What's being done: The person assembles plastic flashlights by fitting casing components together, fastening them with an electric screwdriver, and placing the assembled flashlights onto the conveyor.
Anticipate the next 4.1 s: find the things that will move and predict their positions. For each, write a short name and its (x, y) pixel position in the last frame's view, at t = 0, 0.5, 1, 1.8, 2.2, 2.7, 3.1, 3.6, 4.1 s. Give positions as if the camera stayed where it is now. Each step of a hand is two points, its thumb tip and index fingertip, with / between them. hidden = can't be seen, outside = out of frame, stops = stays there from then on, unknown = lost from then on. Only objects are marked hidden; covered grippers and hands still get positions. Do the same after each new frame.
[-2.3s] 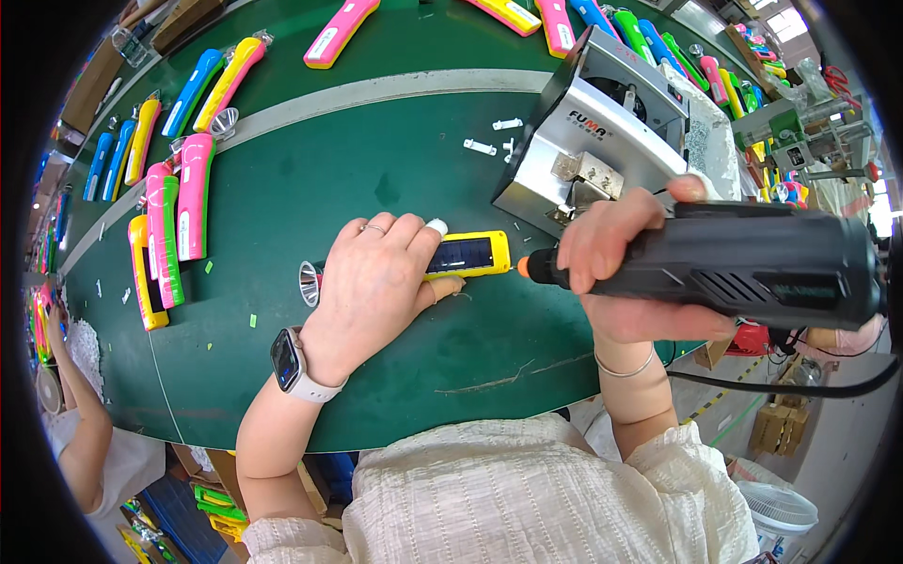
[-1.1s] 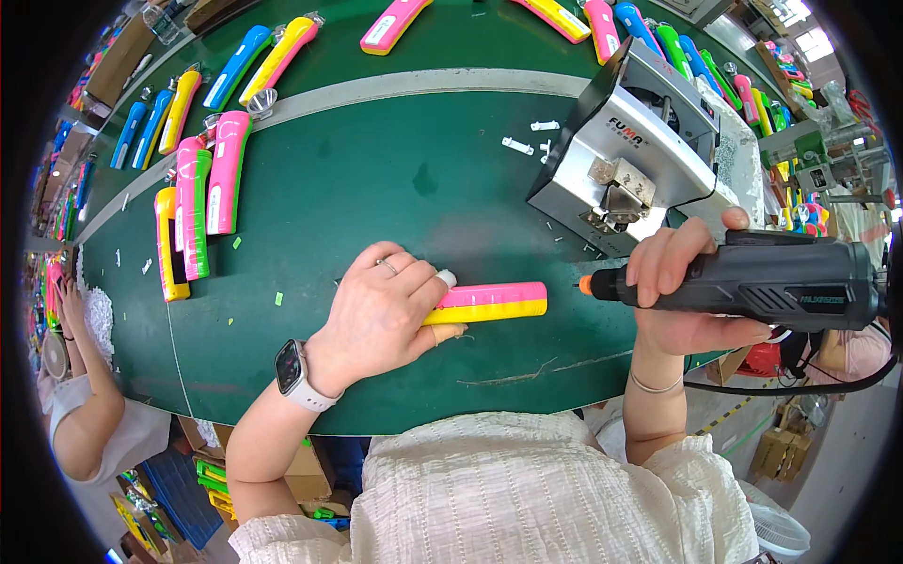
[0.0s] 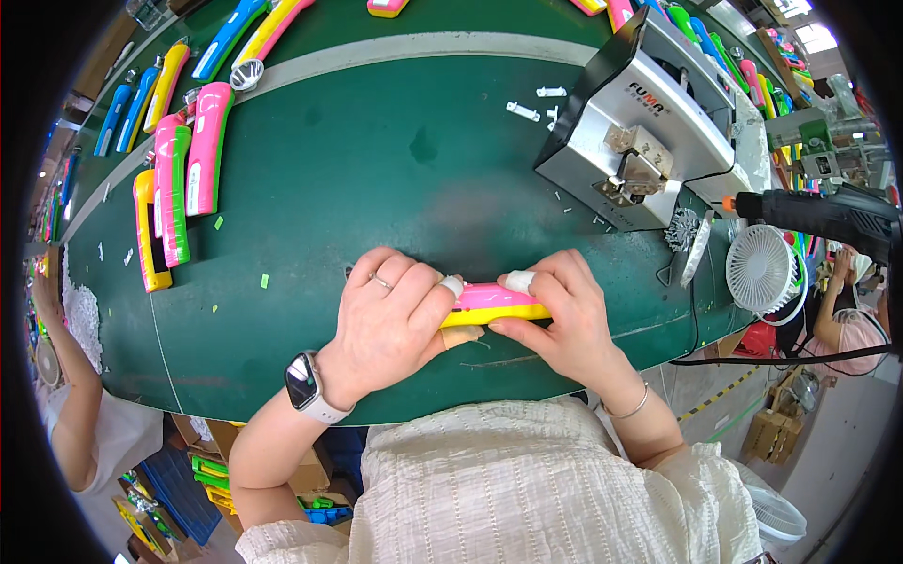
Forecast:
black electric screwdriver: (818, 214) (818, 214) (818, 214) (830, 261) (834, 177) (774, 239) (724, 228) (796, 136) (751, 244)
pink and yellow flashlight with yellow solar panel side: (473, 303) (486, 312) (464, 293) outside stops
yellow and pink flashlight with pink solar panel side: (272, 28) (272, 28) (272, 28) (273, 3) (455, 248) (448, 256) (448, 252) (453, 227) (452, 227)
left hand: (464, 331)/(451, 285) (467, 330)/(461, 283) (450, 320)/(445, 269) (280, 32)/(248, 22) (487, 279)/(505, 220) (493, 292)/(496, 236) (495, 292)/(496, 238) (468, 262)/(472, 195) (473, 263)/(474, 200)
right hand: (497, 327)/(511, 281) (509, 300)/(519, 279) (498, 313)/(502, 287) (825, 288)/(820, 197) (809, 184)/(767, 84) (754, 293)/(687, 122) (628, 307)/(586, 146) (838, 192)/(760, 64) (726, 357)/(671, 140)

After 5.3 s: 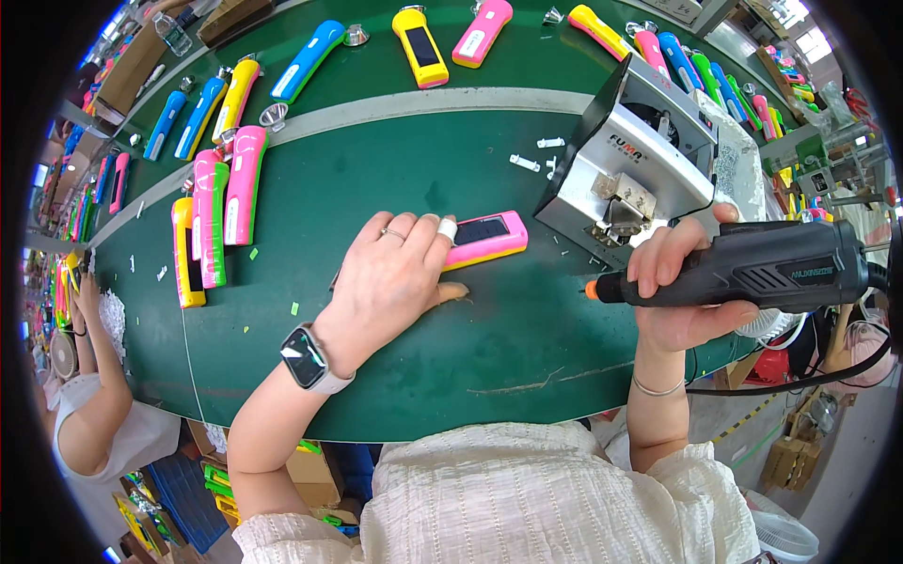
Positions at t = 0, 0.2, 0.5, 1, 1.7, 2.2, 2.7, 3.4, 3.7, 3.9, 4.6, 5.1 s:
black electric screwdriver: (741, 268) (741, 272) (728, 280) (716, 294) (791, 199) (785, 185) (779, 279) (730, 270) (693, 278) (719, 282) (736, 279) (726, 266)
yellow and pink flashlight with pink solar panel side: (444, 247) (443, 232) (446, 235) (401, 81) (369, 57) stops
blue and green flashlight: (306, 62) (306, 62) (306, 62) (306, 62) (436, 258) (459, 287) (460, 286) (465, 288) (461, 285) (473, 285) (466, 257) (469, 255)
left hand: (448, 284)/(451, 226) (441, 265)/(436, 214) (454, 263)/(438, 225) (374, 75)/(382, 43) (504, 311)/(521, 251) (502, 326)/(516, 275) (502, 324)/(518, 274) (507, 325)/(517, 279) (510, 321)/(515, 275) (489, 314)/(494, 268) (479, 285)/(478, 231) (503, 286)/(505, 236)
right hand: (763, 329)/(714, 193) (757, 332)/(710, 197) (745, 343)/(700, 203) (729, 360)/(650, 217) (802, 271)/(727, 118) (821, 258)/(742, 111) (807, 384)/(797, 172) (751, 356)/(667, 178) (687, 346)/(593, 186) (736, 376)/(673, 191) (758, 369)/(712, 168) (764, 365)/(708, 166)

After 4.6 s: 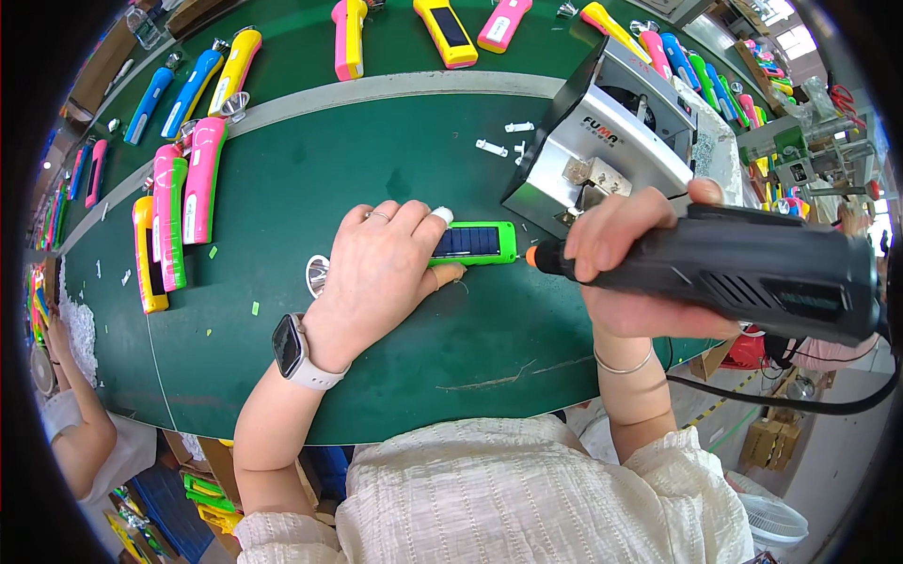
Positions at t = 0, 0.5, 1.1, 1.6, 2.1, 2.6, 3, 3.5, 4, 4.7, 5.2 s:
black electric screwdriver: (720, 271) (710, 257) (753, 163) (710, 256) (694, 254) (746, 299) (749, 167) (707, 258) (675, 245) (733, 274) (726, 267)
blue and green flashlight: (430, 247) (433, 244) (437, 250) (427, 244) (432, 246) (432, 246) (455, 249) (433, 246) (435, 239) (436, 300) (409, 196)
left hand: (444, 275)/(443, 219) (470, 276)/(471, 223) (608, 114)/(619, 65) (421, 273)/(419, 214) (423, 277)/(421, 220) (509, 261)/(509, 236) (551, 131)/(565, 78) (438, 267)/(430, 223) (441, 261)/(431, 219) (431, 328)/(427, 280) (408, 240)/(401, 185)
right hand: (742, 364)/(696, 154) (748, 359)/(692, 152) (802, 238)/(717, 95) (733, 353)/(680, 147) (728, 363)/(669, 157) (789, 393)/(786, 188) (804, 237)/(721, 89) (752, 350)/(689, 145) (700, 344)/(613, 156) (771, 349)/(717, 180) (756, 338)/(702, 186)

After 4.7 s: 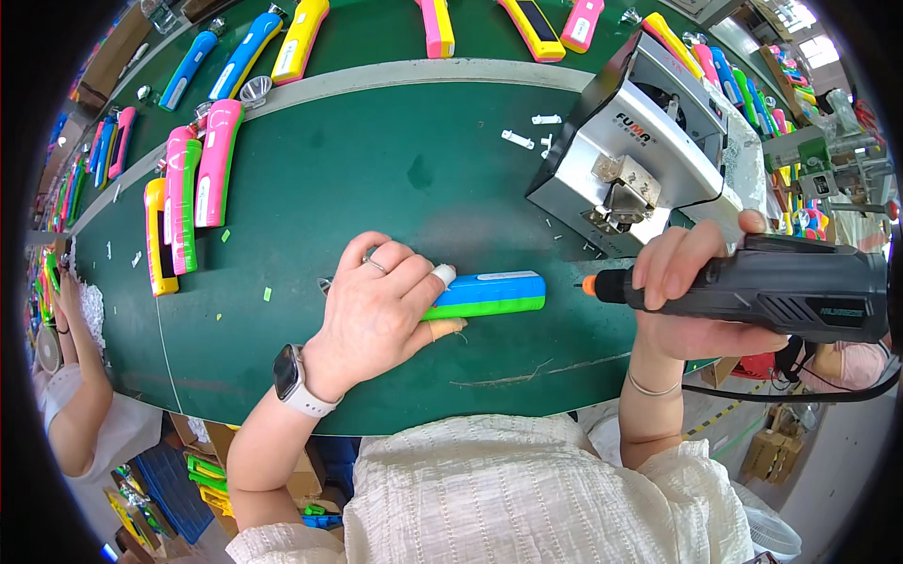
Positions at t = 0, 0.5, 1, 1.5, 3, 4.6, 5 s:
black electric screwdriver: (755, 289) (748, 280) (742, 287) (791, 170) (770, 253) (787, 264) (796, 262)
blue and green flashlight: (454, 298) (431, 190) outside stops
yellow and pink flashlight with pink solar panel side: (299, 38) (299, 38) (295, 33) (445, 273) (451, 245) (455, 319) (447, 322)
left hand: (447, 322)/(445, 274) (427, 232)/(422, 176) (320, 70)/(292, 42) (491, 312)/(511, 248) (460, 271)/(459, 212) (446, 343)/(440, 288) (427, 344)/(425, 298)
right hand: (785, 368)/(745, 191) (772, 355)/(729, 195) (764, 335)/(722, 195) (824, 251)/(734, 90) (812, 329)/(760, 135) (798, 305)/(770, 213) (530, 346)/(555, 288)

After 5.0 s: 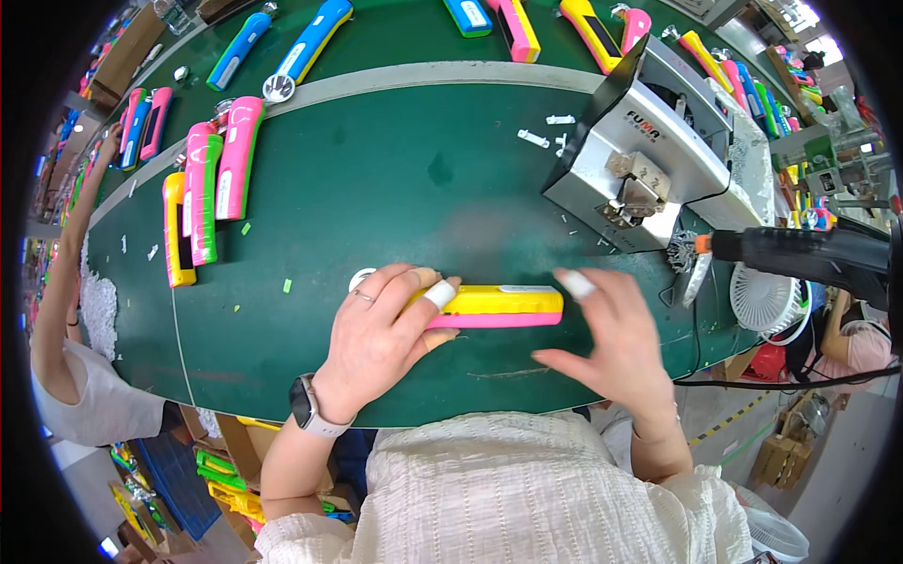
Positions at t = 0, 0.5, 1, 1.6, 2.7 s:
yellow and pink flashlight with pink solar panel side: (473, 306) (432, 334) (426, 350) (427, 362) (474, 415)
left hand: (446, 337)/(447, 289) (380, 342)/(363, 319) (392, 352)/(368, 340) (400, 371)/(367, 337) (457, 419)/(435, 398)
right hand: (549, 338)/(573, 280) (478, 363)/(493, 318) (460, 379)/(480, 331) (457, 410)/(458, 333) (435, 345)/(451, 357)

